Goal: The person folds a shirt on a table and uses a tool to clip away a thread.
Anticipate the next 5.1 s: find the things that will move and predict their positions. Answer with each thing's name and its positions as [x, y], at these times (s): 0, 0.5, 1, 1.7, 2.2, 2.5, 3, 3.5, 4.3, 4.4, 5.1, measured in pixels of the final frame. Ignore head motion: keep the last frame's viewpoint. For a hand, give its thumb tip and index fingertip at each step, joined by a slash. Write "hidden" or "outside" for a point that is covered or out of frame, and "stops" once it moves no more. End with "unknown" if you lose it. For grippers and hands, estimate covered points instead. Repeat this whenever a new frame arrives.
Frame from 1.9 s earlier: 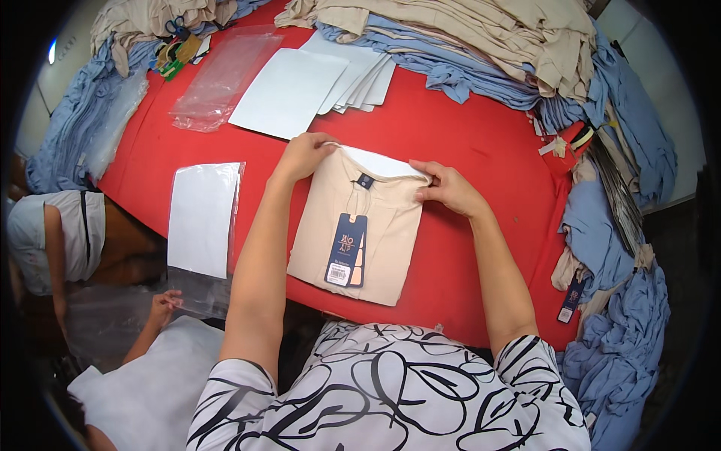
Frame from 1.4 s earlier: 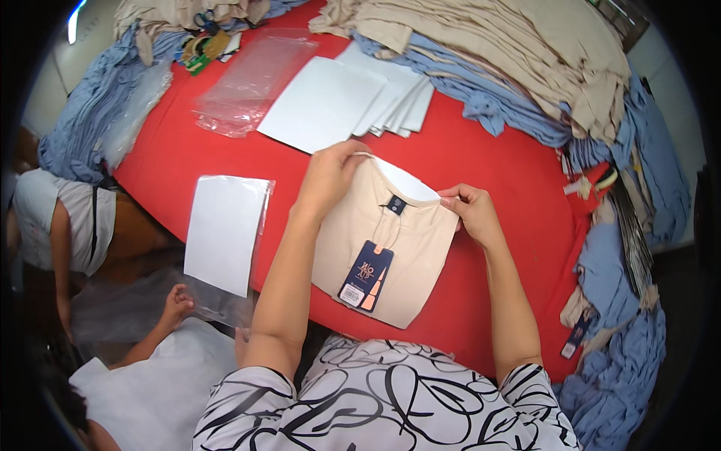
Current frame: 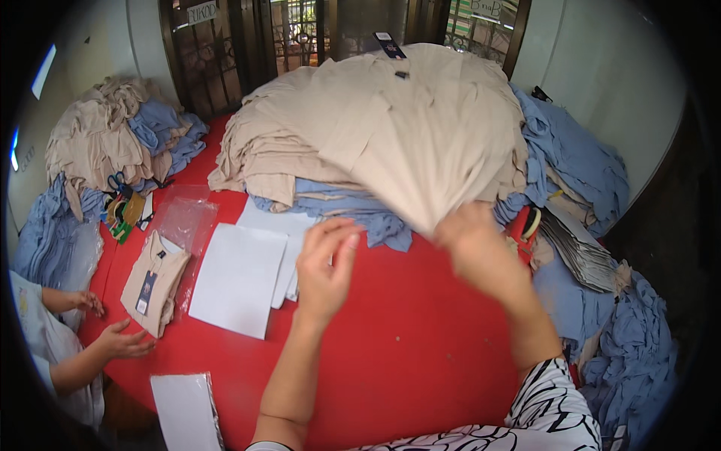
beige shirt with buttoned sleeve tabs: [411, 130] [372, 346] [390, 372] [361, 411] outside outside [409, 372] [386, 374] [395, 382] [395, 382] [415, 363]
left hand: [351, 238]/[356, 228] [434, 385]/[414, 383] [368, 403]/[366, 398] [365, 377]/[339, 366] outside outside/[145, 409] [329, 363]/[311, 339] [254, 391]/[239, 386] [302, 430]/[285, 416] [295, 420]/[277, 407] [277, 321]/[268, 320]
right hand: [455, 248]/[444, 241] [444, 340]/[452, 328] [496, 418]/[492, 420] [387, 436]/[374, 423] outside [660, 374]/[657, 368] [482, 344]/[491, 321] [509, 357]/[521, 341] [493, 391]/[507, 372] [489, 384]/[502, 367] [572, 230]/[577, 226]

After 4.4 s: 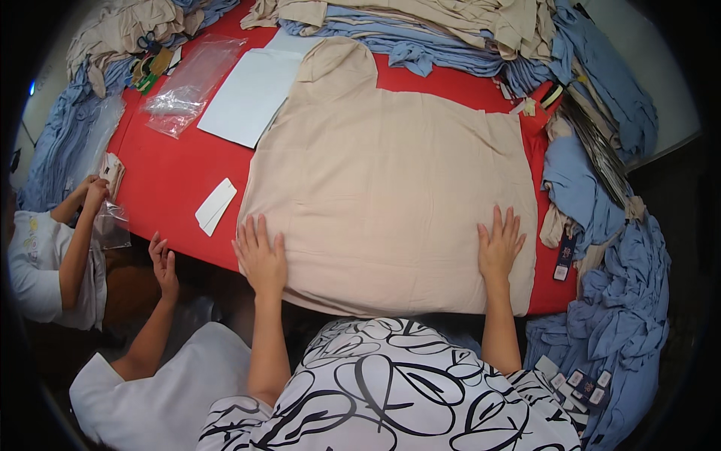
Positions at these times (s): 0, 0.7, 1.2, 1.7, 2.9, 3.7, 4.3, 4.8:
beige shirt with buttoned sleeve tabs: [385, 201] [408, 188] [358, 188] [364, 165] [359, 195] [359, 195] [328, 215] [369, 229]
tan cardboard folding board: hidden [581, 113] [589, 80] [308, 213] [304, 212] [275, 234] stops
left hand: [275, 236]/[259, 217] [274, 129]/[266, 129] [230, 151]/[222, 153] [237, 244]/[232, 247] [247, 245]/[236, 235] [299, 212]/[272, 189] [289, 225]/[271, 198] [281, 216]/[251, 189]
right hand: [483, 228]/[498, 210] [581, 116]/[587, 117] [619, 104]/[612, 87] [358, 157]/[343, 151] [345, 161]/[329, 154] [430, 175]/[436, 158] [291, 172]/[282, 165] [351, 173]/[328, 159]

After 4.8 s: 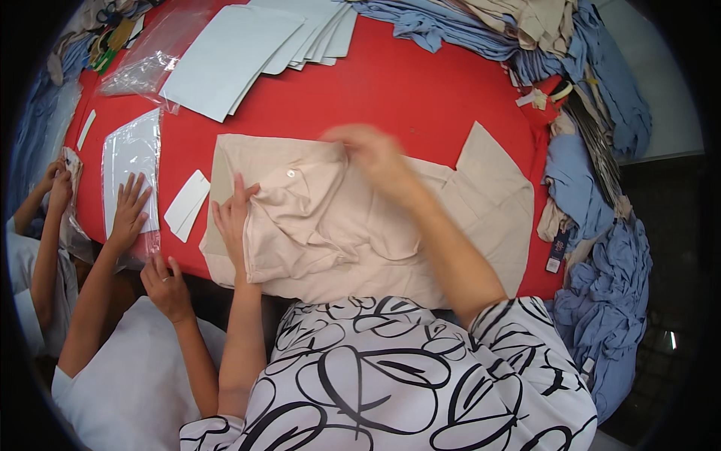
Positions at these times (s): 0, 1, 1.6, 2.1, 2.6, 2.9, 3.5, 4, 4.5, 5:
beige shirt with buttoned sleeve tabs: [377, 225] [382, 233] [384, 246] [384, 231] [380, 222] [369, 220] [361, 218] [364, 210] [366, 203] [361, 203]
left hand: [274, 207]/[238, 175] [248, 223]/[247, 203] [256, 227]/[256, 208] [270, 233]/[245, 204] [278, 225]/[257, 198] [380, 240]/[374, 216] [401, 233]/[396, 206] [338, 210]/[327, 185] [335, 205]/[327, 177] [337, 208]/[326, 178]
right hand: [363, 162]/[336, 143] [412, 181]/[415, 158] [344, 389]/[331, 383] [440, 210]/[450, 191] [457, 199]/[456, 194] [391, 262]/[401, 253] [409, 247]/[402, 241] [419, 218]/[407, 213] [412, 208]/[405, 191] [431, 199]/[426, 185]

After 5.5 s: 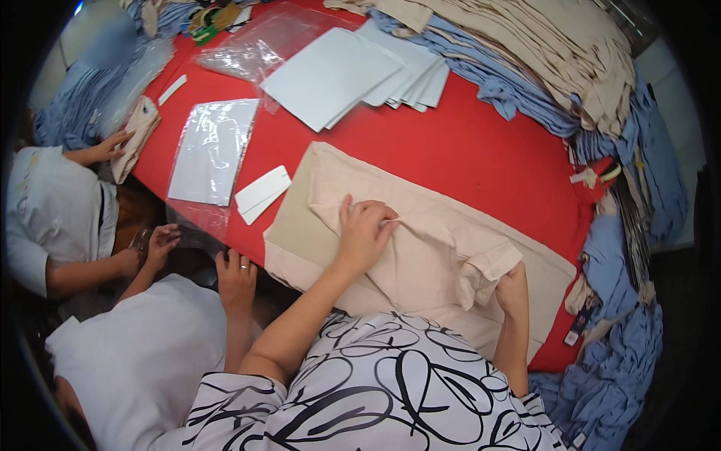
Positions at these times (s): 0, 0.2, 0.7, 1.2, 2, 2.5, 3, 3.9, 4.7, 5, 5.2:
left hand: [393, 227]/[391, 219] [421, 259]/[423, 239] [406, 307]/[409, 290] [382, 236]/[382, 230] [390, 243]/[396, 235] [394, 230]/[396, 219] [401, 239]/[405, 230] [403, 245]/[401, 236] stops
right hand: [487, 265]/[482, 254] [479, 280]/[474, 270] [464, 279]/[477, 238] [413, 268]/[416, 230] [450, 234]/[452, 232] [443, 264]/[439, 262] [410, 241]/[414, 237] [410, 244]/[410, 242] stops

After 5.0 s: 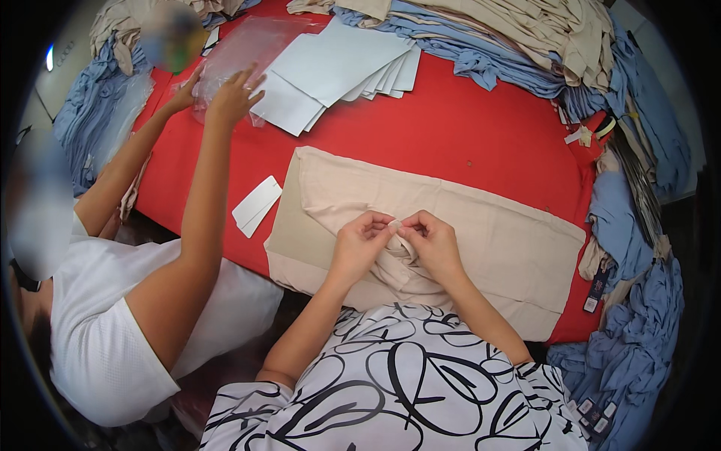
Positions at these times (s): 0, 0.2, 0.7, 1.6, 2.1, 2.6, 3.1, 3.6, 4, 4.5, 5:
beige shirt with buttoned sleeve tabs: [426, 235] [427, 236] [426, 234] [417, 235] [413, 235] [428, 237] [429, 241] [429, 242] [421, 237] [411, 232] [411, 234]

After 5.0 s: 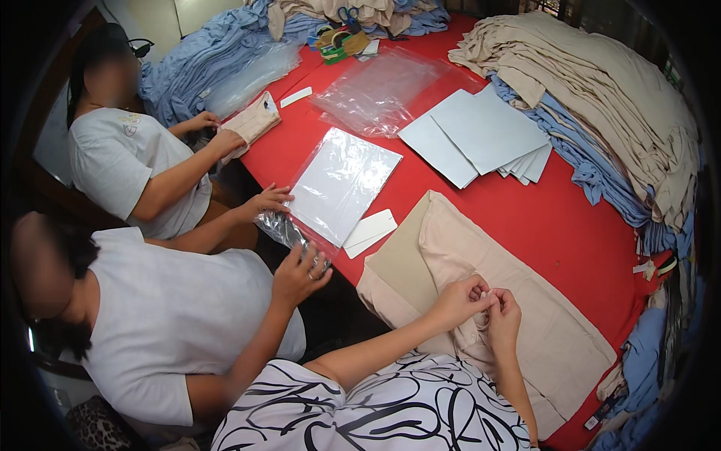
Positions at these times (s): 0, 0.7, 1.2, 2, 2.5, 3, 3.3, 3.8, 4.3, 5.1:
beige shirt with buttoned sleeve tabs: [490, 304] [487, 302] [494, 306] [505, 313] stops
left hand: [491, 297]/[484, 293] [485, 291]/[483, 288] [478, 285]/[478, 285] [482, 293]/[486, 284] [485, 295]/[487, 289] [484, 293]/[486, 288] [484, 292]/[484, 289] stops

